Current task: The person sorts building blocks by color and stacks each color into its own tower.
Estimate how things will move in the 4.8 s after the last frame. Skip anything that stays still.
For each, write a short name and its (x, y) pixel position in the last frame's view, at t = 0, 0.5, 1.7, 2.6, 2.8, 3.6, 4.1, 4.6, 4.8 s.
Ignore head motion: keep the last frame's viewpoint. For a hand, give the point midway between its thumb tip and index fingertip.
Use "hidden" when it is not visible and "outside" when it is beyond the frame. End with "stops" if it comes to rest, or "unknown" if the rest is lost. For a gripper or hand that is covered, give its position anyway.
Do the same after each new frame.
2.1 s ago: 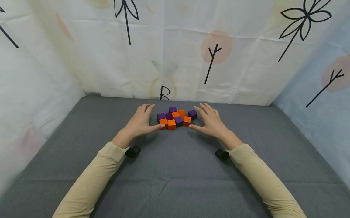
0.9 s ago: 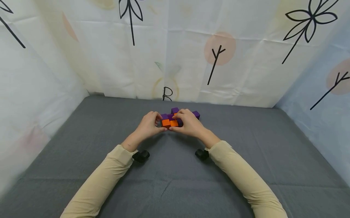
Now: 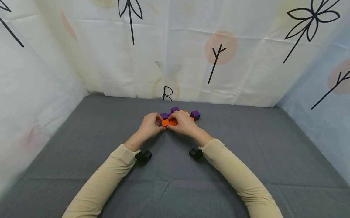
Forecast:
orange cube: (166, 124) (164, 123) (161, 133) (157, 140) stops
orange cube: (173, 123) (173, 123) (173, 123) (173, 123) (173, 123) (173, 123) (174, 125) (171, 129) (170, 131)
left hand: (162, 125) (161, 124) (158, 134) (154, 141) stops
right hand: (167, 124) (166, 123) (163, 135) (159, 142) (159, 142) (161, 137) (171, 125) (170, 128) (169, 132)

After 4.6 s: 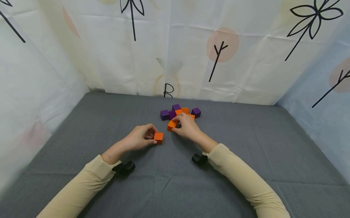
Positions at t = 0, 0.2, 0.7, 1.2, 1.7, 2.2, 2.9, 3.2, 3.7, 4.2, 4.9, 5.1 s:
orange cube: (172, 126) (171, 129) (170, 134) (168, 138) stops
right hand: (171, 126) (170, 129) (169, 135) (167, 138) (166, 139) (167, 139) (183, 122) (187, 120) (189, 118) (191, 119) stops

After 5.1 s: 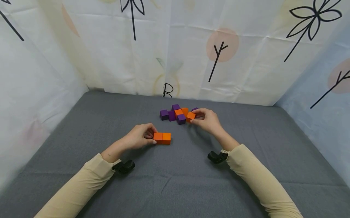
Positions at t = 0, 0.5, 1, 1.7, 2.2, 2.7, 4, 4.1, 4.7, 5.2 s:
orange cube: (190, 117) (182, 121) (170, 125) (161, 129) (159, 131) stops
right hand: (191, 117) (182, 120) (170, 124) (161, 128) (159, 131) (158, 132) (159, 129) (162, 127) (174, 116) (176, 113)

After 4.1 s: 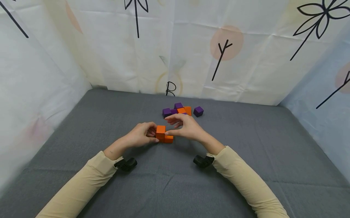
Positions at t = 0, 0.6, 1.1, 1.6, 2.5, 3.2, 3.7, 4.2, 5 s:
orange cube: (181, 111) (181, 111) (181, 111) (181, 111) (183, 114) (184, 114) (179, 120) (174, 126) (170, 131)
right hand: (165, 126) (177, 115) (178, 111) (178, 110) (182, 113) (184, 113) (179, 119) (174, 125) (170, 131)

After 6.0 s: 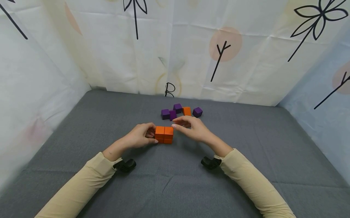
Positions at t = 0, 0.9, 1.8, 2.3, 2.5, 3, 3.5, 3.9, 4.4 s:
orange triangular block: (187, 111) (187, 111) (187, 110) (188, 110) (188, 110) (192, 111) (187, 115) (181, 117) (172, 122)
right hand: (173, 124) (187, 111) (185, 112) (188, 110) (190, 110) (191, 111) (185, 114) (181, 118) (173, 122)

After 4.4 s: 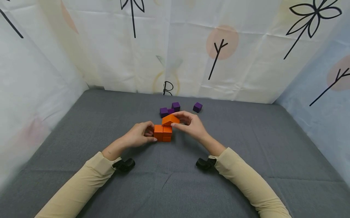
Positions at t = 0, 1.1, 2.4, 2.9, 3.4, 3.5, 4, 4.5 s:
orange triangular block: (171, 121) (162, 126) stops
left hand: (155, 136) (154, 136) (152, 135) (151, 118) (159, 109) stops
right hand: (171, 120) (164, 127) (169, 119) (170, 110) (165, 108) stops

